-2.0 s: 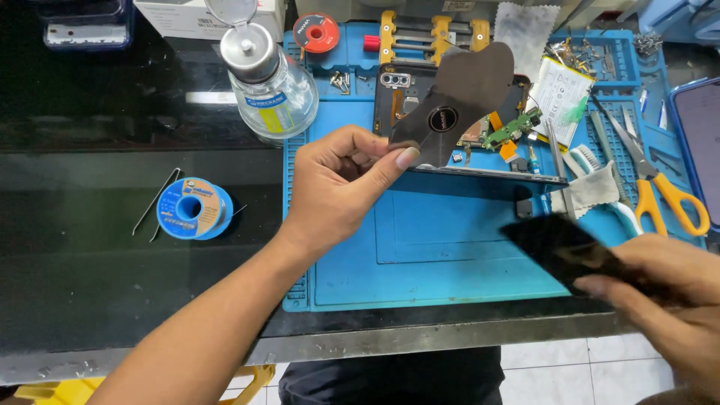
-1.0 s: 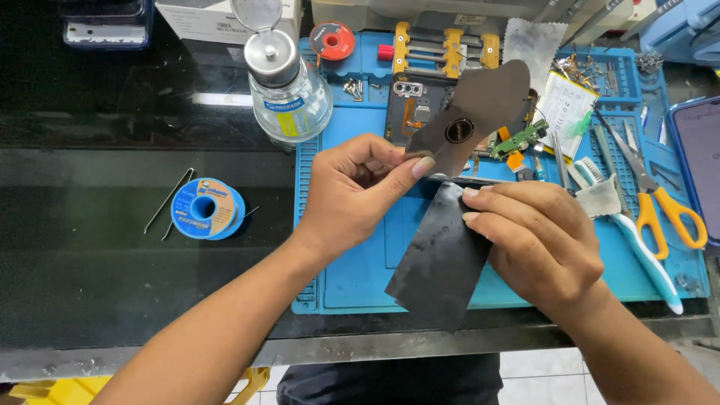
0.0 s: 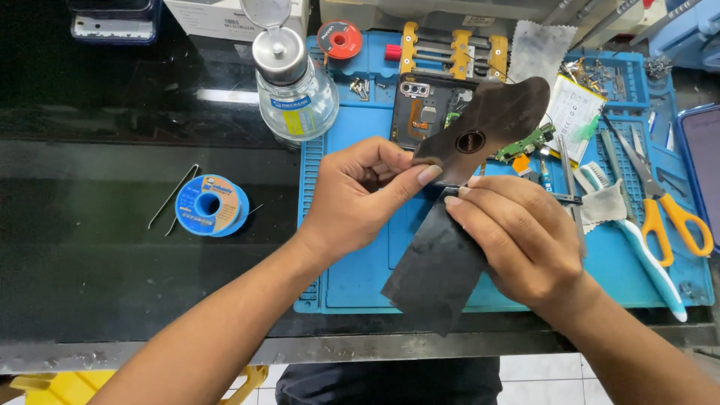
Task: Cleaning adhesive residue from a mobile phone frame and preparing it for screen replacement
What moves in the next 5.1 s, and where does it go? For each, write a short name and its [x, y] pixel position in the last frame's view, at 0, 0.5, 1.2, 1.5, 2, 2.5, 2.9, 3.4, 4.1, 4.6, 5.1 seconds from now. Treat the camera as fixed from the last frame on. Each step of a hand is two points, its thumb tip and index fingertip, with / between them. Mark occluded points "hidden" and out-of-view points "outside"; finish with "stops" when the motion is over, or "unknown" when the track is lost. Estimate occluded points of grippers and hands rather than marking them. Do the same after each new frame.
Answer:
phone frame with cracked black screen: [456, 191] [452, 191] [453, 191] [452, 191] [449, 189] [463, 188] [464, 180] [476, 204] [467, 202] [463, 197] [430, 190]
thin curved metal pry tool: [480, 130] [480, 130] [477, 128] [476, 129] [480, 129] [396, 117] [386, 155] [392, 150] [401, 142] stops
black plastic card with gold pattern: [436, 266] [437, 264] [436, 264] [435, 262] [434, 262] [474, 182] [511, 100] [525, 79] [554, 108] [560, 131] [559, 88]
left hand: [431, 176]/[416, 178] [432, 177]/[416, 179] [430, 176]/[413, 184] [428, 172]/[415, 181] [431, 173]/[415, 183] [374, 135]/[365, 114] [368, 147]/[371, 121] [427, 167]/[440, 148] [420, 187]/[436, 166] [421, 187]/[431, 165] [419, 147]/[419, 111]
right hand: [466, 217]/[455, 203] [464, 212]/[452, 203] [465, 208]/[451, 204] [463, 210]/[451, 201] [469, 202]/[454, 194] [485, 176]/[472, 165] [492, 146]/[498, 140] [494, 145]/[486, 129] [507, 191]/[509, 164] [506, 190]/[519, 176] [479, 151]/[485, 128]

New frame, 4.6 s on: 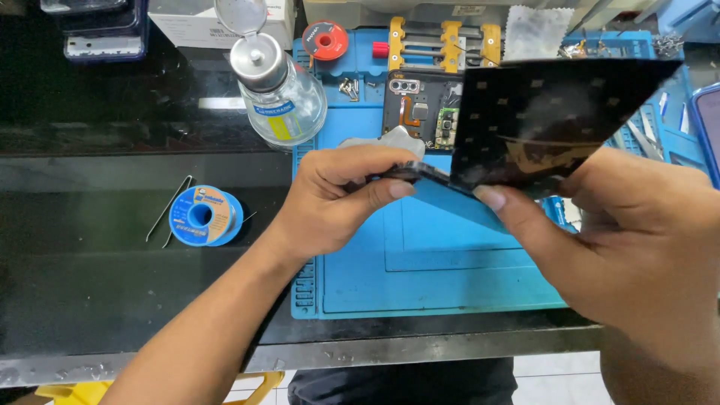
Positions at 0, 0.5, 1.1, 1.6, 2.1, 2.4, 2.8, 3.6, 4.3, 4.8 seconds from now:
phone frame with cracked black screen: [450, 197] [417, 191] [417, 207] [422, 209] [444, 253] [445, 245] [442, 236] [434, 223] [431, 222] [427, 217]
thin curved metal pry tool: [385, 143] [385, 143] [385, 143] [385, 143] [347, 161] [348, 117] outside outside [250, 4] [261, 0]
black plastic card with gold pattern: [546, 124] [545, 77] [527, 84] [491, 86] [545, 135] [514, 177] [516, 137] [521, 63] [550, 64] [525, 60]
left hand: [408, 189]/[416, 166] [399, 149]/[400, 111] [408, 157]/[408, 122] [406, 147]/[409, 123] [444, 168]/[455, 168] [439, 171]/[446, 156] [427, 162]/[438, 156] [404, 143]/[428, 134] [399, 143]/[427, 137] [397, 139]/[428, 140]
right hand: [493, 188]/[506, 173] [466, 148]/[472, 124] [460, 146]/[465, 140] [492, 118]/[519, 80] [358, 175]/[349, 137] [364, 128]/[340, 112] outside [288, 34]/[303, 25] [297, 41]/[303, 33] [281, 29]/[298, 28]

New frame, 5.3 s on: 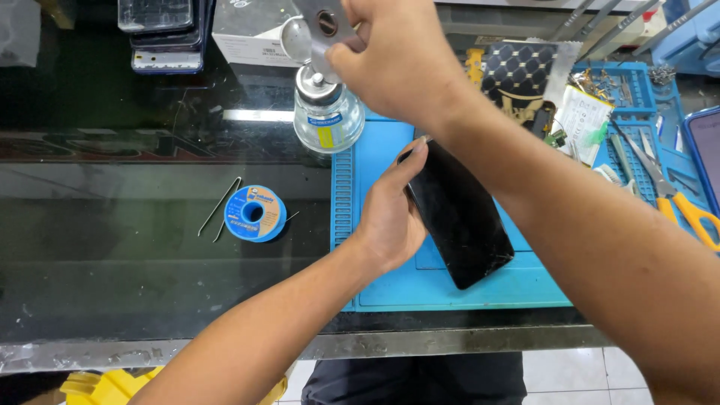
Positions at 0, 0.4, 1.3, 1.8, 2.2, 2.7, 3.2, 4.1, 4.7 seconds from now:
thin curved metal pry tool: [326, 28] [486, 62] [465, 41] [324, 24] [329, 24] [482, 88] [488, 86] [537, 197] [537, 197]
black plastic card with gold pattern: [518, 88] [483, 140] [485, 142] [501, 83] [507, 67] [508, 94] [483, 142] [556, 108] [579, 117]
left hand: [426, 144]/[444, 145] [406, 142]/[435, 130] [410, 141]/[451, 137] [416, 143]/[441, 132] [411, 139]/[447, 135] [402, 136]/[443, 129] [403, 136]/[445, 128] [423, 138]/[453, 132] [427, 148]/[461, 142]
right hand: [347, 53]/[376, 45] [469, 95]/[503, 107] [450, 69]/[472, 81] [340, 49]/[369, 42] [334, 41]/[369, 42] [475, 121]/[486, 115] [485, 115]/[516, 123] [507, 169]/[509, 168] [513, 174]/[518, 171]

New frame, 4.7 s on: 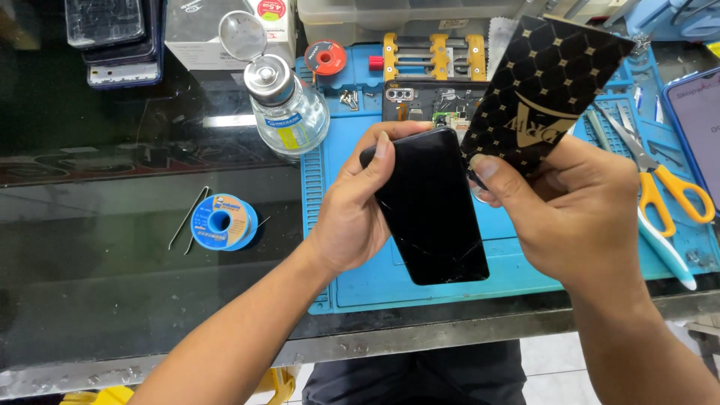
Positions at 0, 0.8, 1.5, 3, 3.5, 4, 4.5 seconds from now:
phone frame with cracked black screen: [430, 207] [422, 284] [436, 262] [404, 182] [403, 181] [403, 180] [426, 184]
black plastic card with gold pattern: [540, 96] [533, 369] [608, 343] [514, 134] [509, 144] [506, 148] [508, 90]
left hand: [387, 140]/[424, 132] [413, 314]/[433, 286] [430, 261]/[469, 251] [357, 124]/[407, 120] [357, 120]/[406, 118] [351, 119]/[399, 115] [399, 149]/[409, 120]
right hand: [479, 161]/[485, 157] [530, 366]/[487, 316] [495, 277]/[504, 258] [453, 168]/[501, 196] [456, 175]/[482, 182] [453, 178]/[474, 189] [472, 159]/[457, 136]

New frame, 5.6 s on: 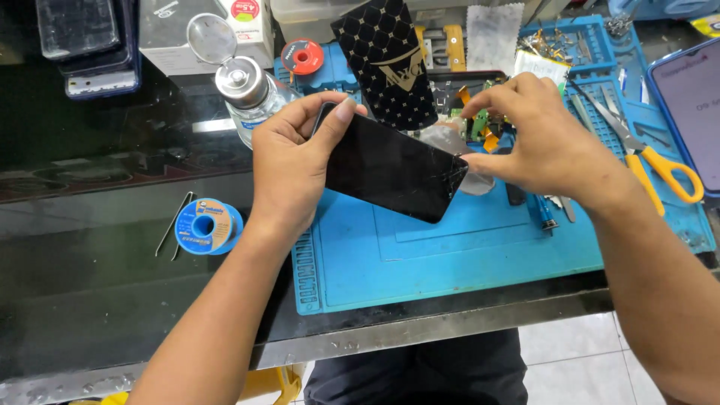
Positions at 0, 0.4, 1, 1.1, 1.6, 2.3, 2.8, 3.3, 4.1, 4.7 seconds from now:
phone frame with cracked black screen: [389, 164] [391, 162] [392, 164] [394, 165] [408, 172] [402, 181] [403, 180] [402, 181] [410, 182] [427, 205]
thin curved metal pry tool: [459, 155] [464, 162] [466, 157] [469, 158] outside outside [210, 7] [205, 7] outside outside
black plastic card with gold pattern: [387, 62] [381, 62] [376, 63] [377, 67] [396, 71] [412, 38] [408, 46] [409, 42] [407, 117] [413, 145]
left hand: [350, 103]/[354, 101] [342, 97]/[341, 90] [343, 100]/[343, 93] [343, 100]/[342, 94] [357, 112]/[364, 107] [366, 118]/[373, 109] [366, 121]/[374, 108] [368, 118]/[373, 112] [368, 118]/[375, 114] [388, 149]/[395, 149]
right hand: [470, 166]/[467, 120] [453, 165]/[472, 141] [465, 166]/[466, 117] [464, 166]/[464, 126] [556, 13]/outside [248, 9]/outside [235, 36]/[250, 19] [230, 51]/[265, 48] [245, 47]/[302, 25] [267, 50]/[283, 12]

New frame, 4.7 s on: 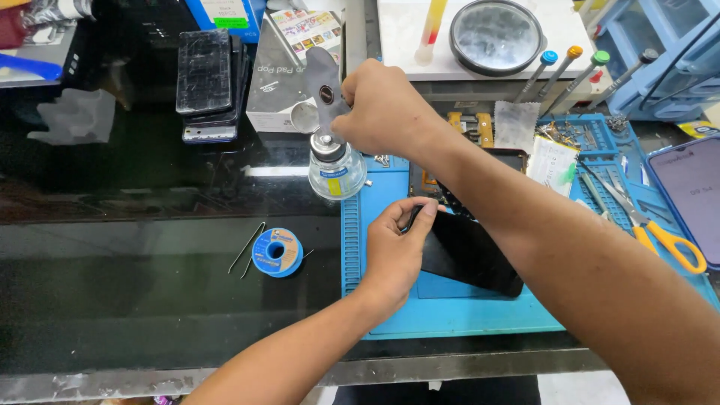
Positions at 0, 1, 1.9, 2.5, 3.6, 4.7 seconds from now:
phone frame with cracked black screen: [464, 252] [461, 246] [457, 241] [460, 240] [441, 244] [460, 240]
thin curved metal pry tool: [326, 92] [373, 86] [454, 182] [465, 187] [334, 80] [500, 177]
black plastic card with gold pattern: [454, 202] [456, 188] [437, 149] [439, 150] [453, 143] [444, 160]
left hand: [434, 204]/[439, 205] [424, 197]/[429, 196] [422, 191]/[422, 192] stops
right hand: [352, 126]/[374, 105] [388, 125]/[404, 132] [473, 200]/[470, 187] [485, 202]/[481, 189] [345, 117]/[370, 112] [491, 204]/[511, 207]

